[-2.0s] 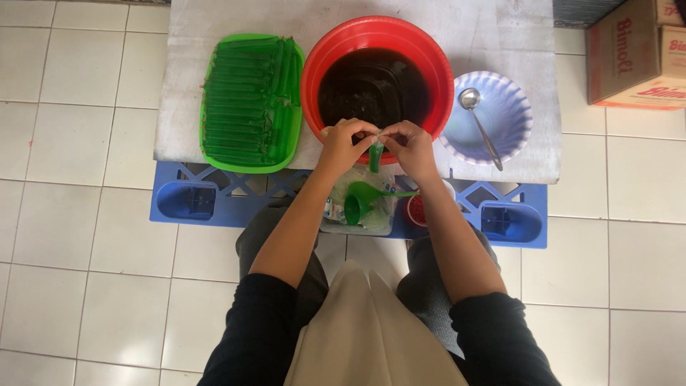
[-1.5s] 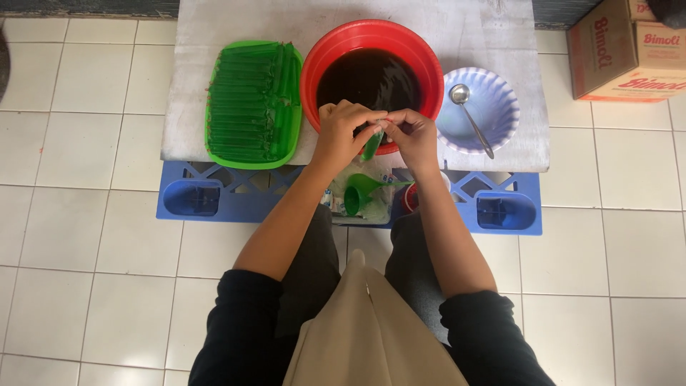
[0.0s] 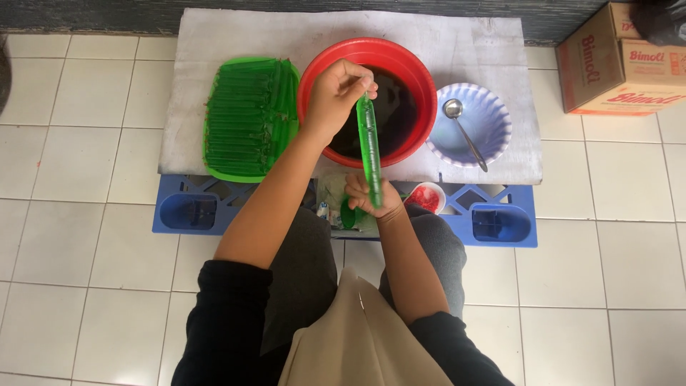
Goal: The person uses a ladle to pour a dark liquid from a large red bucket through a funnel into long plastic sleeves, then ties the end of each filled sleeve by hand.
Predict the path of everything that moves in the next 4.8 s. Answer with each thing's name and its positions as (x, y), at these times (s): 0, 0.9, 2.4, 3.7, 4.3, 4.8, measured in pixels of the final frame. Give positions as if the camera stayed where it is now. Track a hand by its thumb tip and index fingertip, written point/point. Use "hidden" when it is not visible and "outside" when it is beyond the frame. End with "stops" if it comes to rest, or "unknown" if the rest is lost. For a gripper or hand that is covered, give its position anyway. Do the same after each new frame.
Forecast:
plastic sleeve filled with green liquid: (370, 150) (353, 146) (355, 154) (378, 165) (372, 170) (369, 181)
left hand: (368, 79)/(370, 80) (347, 104)/(347, 102) (361, 98)/(362, 97) (381, 122)/(381, 121) (372, 139)/(378, 118) (384, 149)/(388, 141)
right hand: (384, 181)/(367, 191) (349, 157)/(351, 165) (376, 141)/(346, 158) (381, 134)/(377, 132) (381, 138)/(380, 144) (378, 141)/(377, 148)

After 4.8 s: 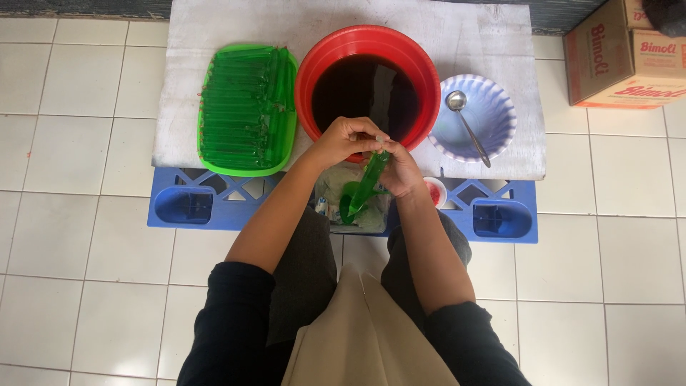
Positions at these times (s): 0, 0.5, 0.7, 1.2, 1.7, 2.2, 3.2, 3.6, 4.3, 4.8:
plastic sleeve filled with green liquid: (367, 182) (365, 175) (365, 171) (369, 187) (366, 175) (355, 170) (413, 154) (375, 143) (441, 177) (373, 187)
left hand: (383, 150)/(387, 141) (363, 130)/(361, 131) (360, 134)/(359, 136) (379, 145)/(378, 147) (367, 139)/(369, 142) (359, 138)/(361, 140) (401, 146)/(402, 143) (388, 138)/(386, 133) (397, 125)/(399, 121) (395, 129)/(398, 126)
right hand: (377, 141)/(375, 148) (364, 147)/(361, 137) (382, 141)/(374, 127) (385, 138)/(392, 117) (377, 139)/(378, 119) (365, 151)/(371, 135) (372, 159)/(373, 139) (421, 142)/(413, 155) (378, 150)/(368, 161) (397, 143)/(391, 152)

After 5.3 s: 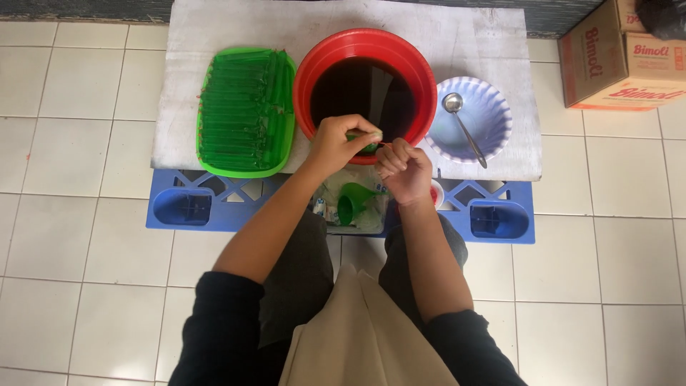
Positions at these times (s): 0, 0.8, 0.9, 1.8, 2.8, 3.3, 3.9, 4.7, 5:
plastic sleeve filled with green liquid: (367, 144) (387, 167) (384, 168) (369, 184) (367, 159) (366, 154) (362, 164) stops
left hand: (379, 136)/(380, 131) (381, 151)/(379, 152) (378, 150)/(376, 151) (364, 155)/(375, 153) (368, 146)/(366, 149) (364, 138)/(364, 143) (358, 134)/(358, 135) (362, 141)/(342, 109) (361, 143)/(341, 112)
right hand: (408, 149)/(404, 163) (382, 143)/(387, 129) (377, 146)/(384, 132) (364, 164)/(369, 164) (370, 154)/(369, 153) (369, 146)/(370, 145) (370, 150)/(367, 149) stops

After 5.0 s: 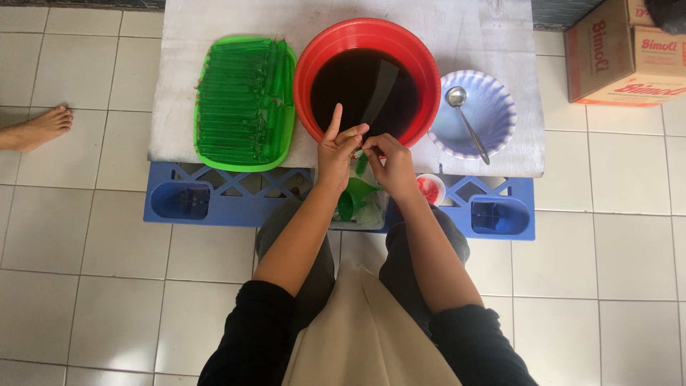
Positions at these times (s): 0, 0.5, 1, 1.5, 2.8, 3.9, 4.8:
plastic sleeve filled with green liquid: (361, 164) (359, 162) (373, 176) (371, 157) (362, 171) (365, 179) (362, 169)
left hand: (359, 138)/(339, 106) (365, 134)/(342, 104) (382, 165)/(379, 122) (377, 157)/(369, 113) (369, 170)/(363, 140) (373, 165)/(363, 149) (375, 140)/(360, 136)
right hand: (366, 149)/(364, 148) (369, 146)/(367, 144) (372, 151)/(378, 152) (381, 145)/(370, 135) (368, 162)/(363, 156) (369, 161)/(371, 159) (381, 139)/(382, 138)

